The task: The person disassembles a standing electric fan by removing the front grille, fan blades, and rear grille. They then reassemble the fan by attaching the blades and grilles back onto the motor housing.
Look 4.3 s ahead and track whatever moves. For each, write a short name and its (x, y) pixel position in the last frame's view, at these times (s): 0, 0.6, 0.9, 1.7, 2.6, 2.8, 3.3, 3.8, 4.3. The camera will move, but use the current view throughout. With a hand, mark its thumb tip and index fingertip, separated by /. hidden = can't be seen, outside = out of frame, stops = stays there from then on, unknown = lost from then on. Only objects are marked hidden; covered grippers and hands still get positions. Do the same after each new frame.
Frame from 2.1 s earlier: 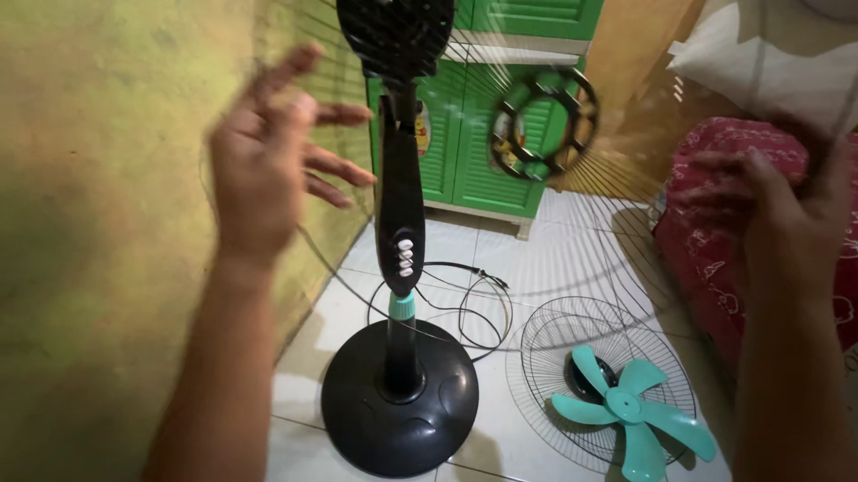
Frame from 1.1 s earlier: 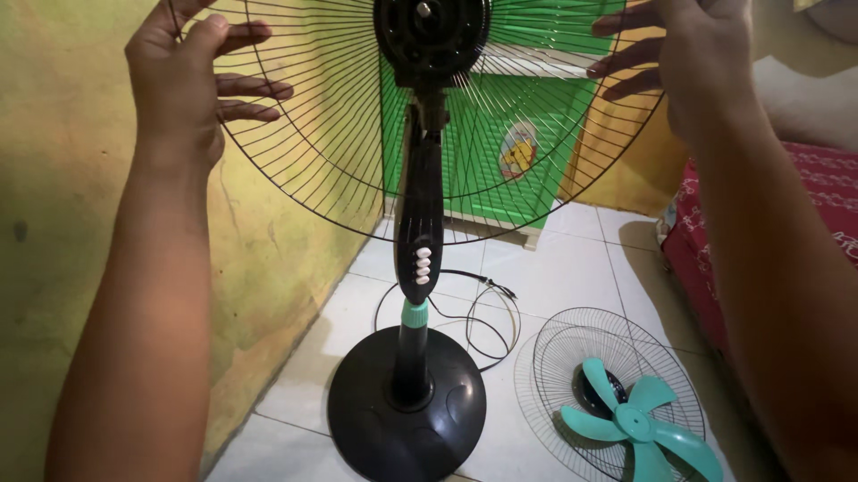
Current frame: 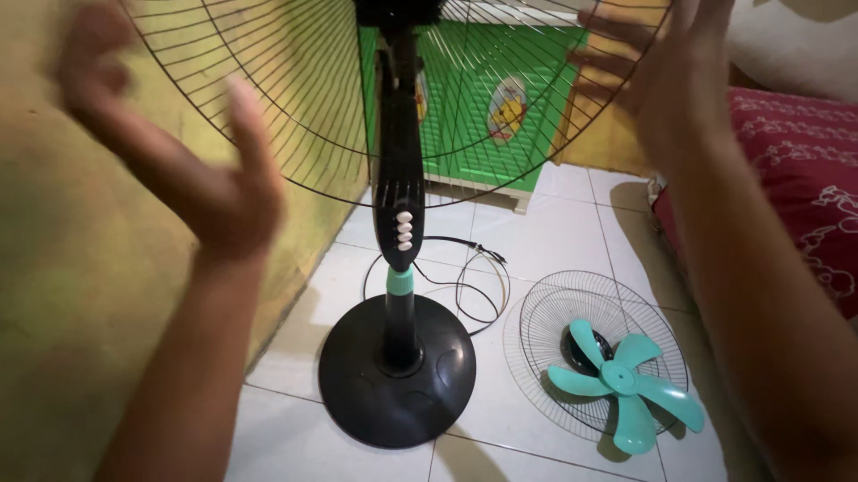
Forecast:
black wire rear grille with ring hub: (398, 7) (372, 127) stops
teal five-blade fan propeller: (619, 378) (619, 378) (619, 378) (663, 412) (705, 398) (698, 396) (692, 414) (661, 451) (661, 451)
black star-shaped lock nut: hidden hidden hidden hidden (617, 466) (617, 466) (605, 446) (580, 394) (548, 302)
left hand: (238, 99)/(126, 58) (490, 291)/(485, 268) (579, 418)/(587, 403) (585, 441)/(590, 422) (550, 458)/(529, 436) (560, 461)/(542, 440) (592, 470)/(602, 458) (583, 416)/(569, 390) (495, 360)/(476, 329)
right hand: outside (667, 289)/(656, 287) (663, 381)/(668, 376) (597, 418)/(610, 403) (649, 397)/(672, 396) (652, 397)/(675, 397) (638, 407)/(664, 399) (573, 391)/(567, 392) (552, 295)/(536, 293)

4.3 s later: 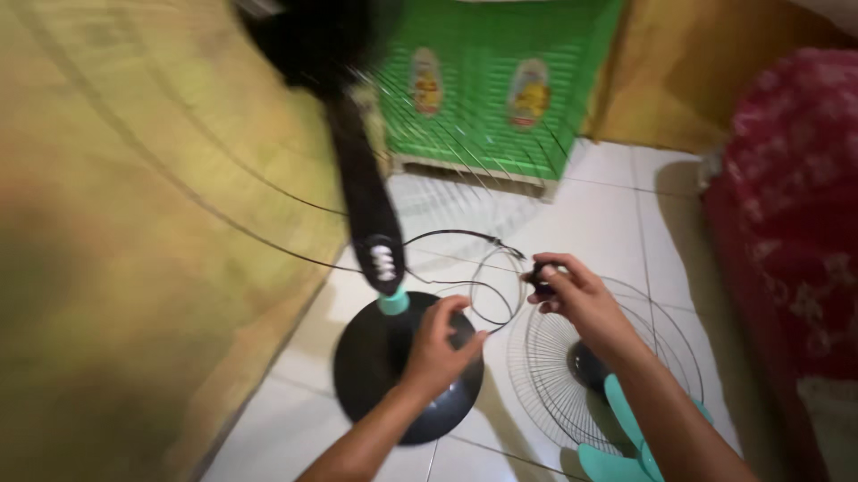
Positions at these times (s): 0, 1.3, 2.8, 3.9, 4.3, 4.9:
black wire rear grille with ring hub: (306, 27) (306, 27) (306, 27) (379, 227) (396, 228) (397, 217)
black star-shaped lock nut: (542, 280) (142, 171) (236, 122) (228, 46) (225, 47) (223, 38)
black pedestal fan stand with motor: (375, 234) (375, 234) (367, 207) (307, 229) (292, 218) (273, 197)
right hand: (554, 269)/(538, 265) (267, 232)/(296, 248) (336, 191)/(315, 198) (315, 139)/(338, 157) (308, 144)/(350, 146) (304, 153)/(349, 132)

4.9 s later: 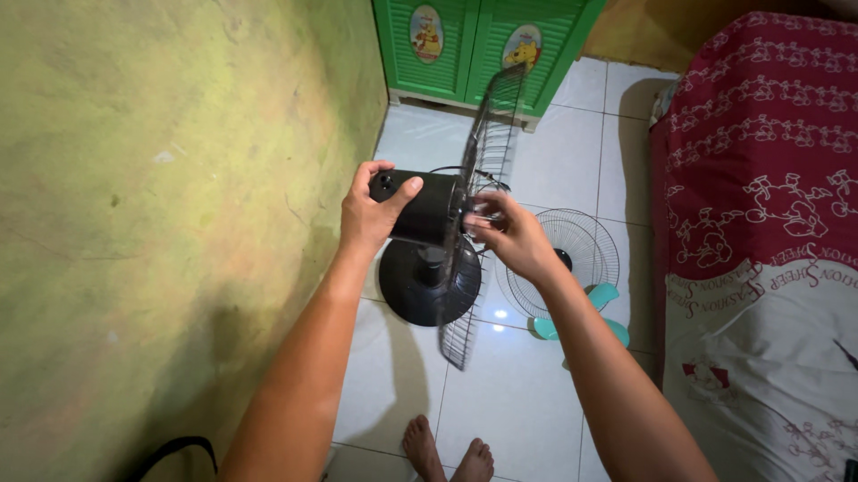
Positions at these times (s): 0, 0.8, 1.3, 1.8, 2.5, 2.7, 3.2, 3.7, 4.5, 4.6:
black wire rear grille with ring hub: (469, 212) (460, 215) (454, 212) (452, 211) (447, 215) (449, 214) (456, 217) (457, 210) (454, 208) (451, 215)
black star-shaped lock nut: (471, 214) (461, 217) (460, 218) (459, 213) (453, 219) (455, 218) (456, 221) (463, 214) (462, 211) (457, 219)
left hand: (418, 184)/(391, 171) (414, 184)/(388, 170) (412, 182)/(386, 168) (413, 182)/(388, 167) (407, 178)/(372, 158) (377, 198)/(361, 160) (469, 249)/(439, 184) (413, 167)/(374, 135) (435, 178)/(390, 153) (434, 177)/(388, 152)
right hand: (468, 224)/(473, 199) (471, 205)/(465, 210) (458, 221)/(469, 225) (460, 210)/(473, 200) (463, 197)/(460, 218) (464, 199)/(458, 215) (467, 198)/(456, 211) (475, 194)/(461, 205) (466, 192)/(467, 209) (468, 199)/(459, 214)

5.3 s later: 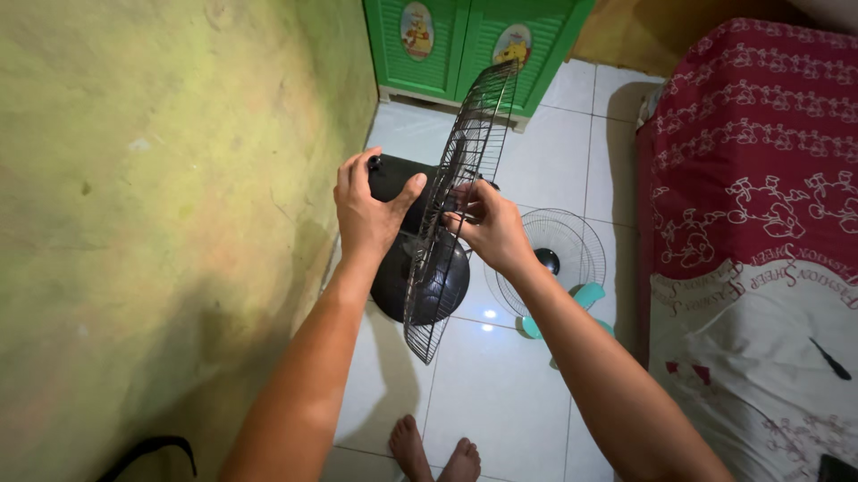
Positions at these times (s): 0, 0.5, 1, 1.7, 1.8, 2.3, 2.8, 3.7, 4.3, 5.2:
black wire rear grille with ring hub: (446, 208) (438, 210) (508, 215) stops
teal five-blade fan propeller: (571, 317) (571, 317) (571, 317) (571, 317) (571, 317) (569, 324) (589, 316) (526, 239) (503, 236) (532, 239)
black star-shaped lock nut: (453, 209) (449, 213) (484, 217) stops
black pedestal fan stand with motor: (405, 206) (402, 206) (396, 227) (396, 227) (396, 227) (396, 227) (396, 227) (396, 227) (429, 199) (460, 205)
left hand: (423, 179)/(377, 151) (423, 177)/(377, 152) (382, 186)/(344, 161) (482, 326)/(470, 318) (514, 318)/(502, 312) (545, 318)/(524, 306) (559, 305)/(554, 309) (368, 334)/(371, 330) (440, 158)/(419, 140) (472, 170)/(456, 152)
right hand: (446, 220)/(458, 197) (450, 205)/(461, 205) (477, 242)/(488, 212) (631, 331)/(634, 327) (628, 333)/(631, 326) (565, 339)/(574, 309) (576, 331)/(586, 300) (543, 240)/(528, 244) (523, 230)/(507, 235) (534, 238)/(523, 225)

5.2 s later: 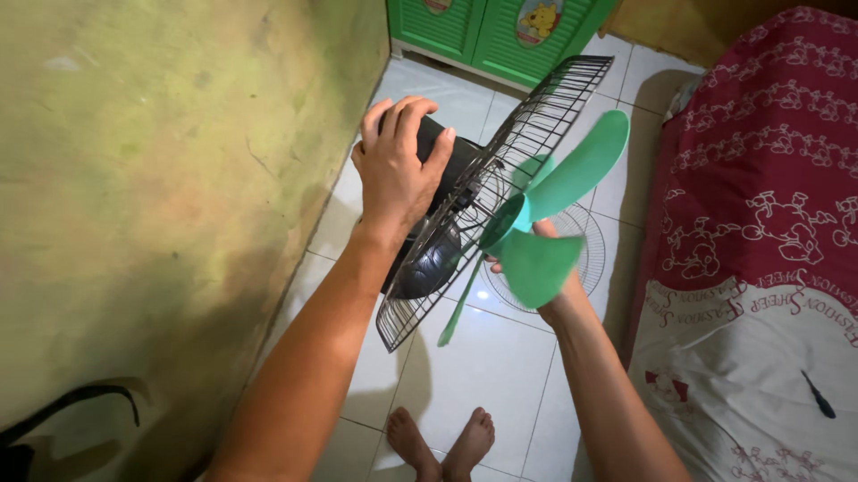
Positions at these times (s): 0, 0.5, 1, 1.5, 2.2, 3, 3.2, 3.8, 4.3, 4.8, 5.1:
teal five-blade fan propeller: (511, 225) (517, 224) (505, 219) (506, 215) (507, 211) (489, 212) stops
round black blade cap: hidden hidden hidden hidden hidden (573, 270) (573, 270) (540, 271) (542, 279) (547, 261) (504, 252)
black pedestal fan stand with motor: (438, 177) (443, 177) (447, 182) (447, 178) (458, 174) (416, 179) stops
left hand: (451, 136)/(433, 112) (461, 136)/(444, 110) (465, 144)/(449, 119) (461, 139)/(446, 115) (472, 132)/(456, 107) (367, 287)/(359, 283) (428, 326)/(419, 322) (505, 274)/(498, 267) (520, 286)/(511, 279) (502, 284)/(492, 272) (473, 303)/(463, 288)
right hand: (517, 224)/(509, 208) (519, 245)/(527, 214) (486, 247)/(514, 204) (502, 229)/(520, 181) (551, 204)/(515, 224) (597, 288)/(589, 293) (589, 297)/(589, 300) (540, 287)/(544, 268) (532, 280)/(537, 278) (554, 265)/(531, 248) (513, 240)/(500, 243)

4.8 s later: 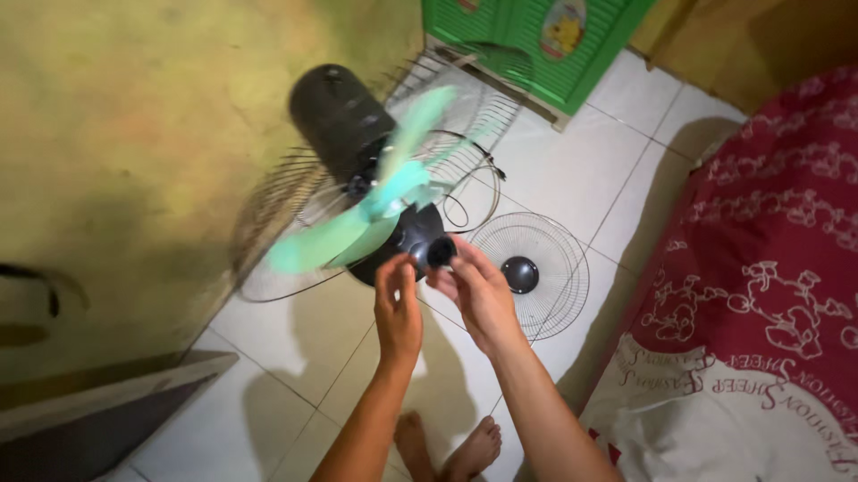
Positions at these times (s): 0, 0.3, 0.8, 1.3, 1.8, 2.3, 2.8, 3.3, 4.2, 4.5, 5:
round black blade cap: (441, 252) (392, 230) (390, 215) (393, 221) (394, 214) (382, 218) (382, 217) (379, 218) (377, 214) stops
left hand: (405, 271)/(406, 259) (353, 275)/(357, 262) (343, 287)/(344, 277) (339, 288)/(338, 276) (329, 290)/(332, 279) (317, 282)/(339, 269) (339, 324)/(336, 298) (321, 292)/(336, 279) (301, 293)/(332, 271) (301, 320)/(315, 309) (296, 297)/(316, 283)
right hand: (460, 262)/(449, 242) (416, 224)/(410, 226) (417, 207)/(411, 220) (421, 212)/(414, 226) (422, 204)/(412, 218) (407, 207)/(410, 219) (402, 211)/(408, 212) (393, 213)/(402, 210) (390, 210)/(398, 207) (393, 208)/(404, 201) (390, 216)/(403, 197)

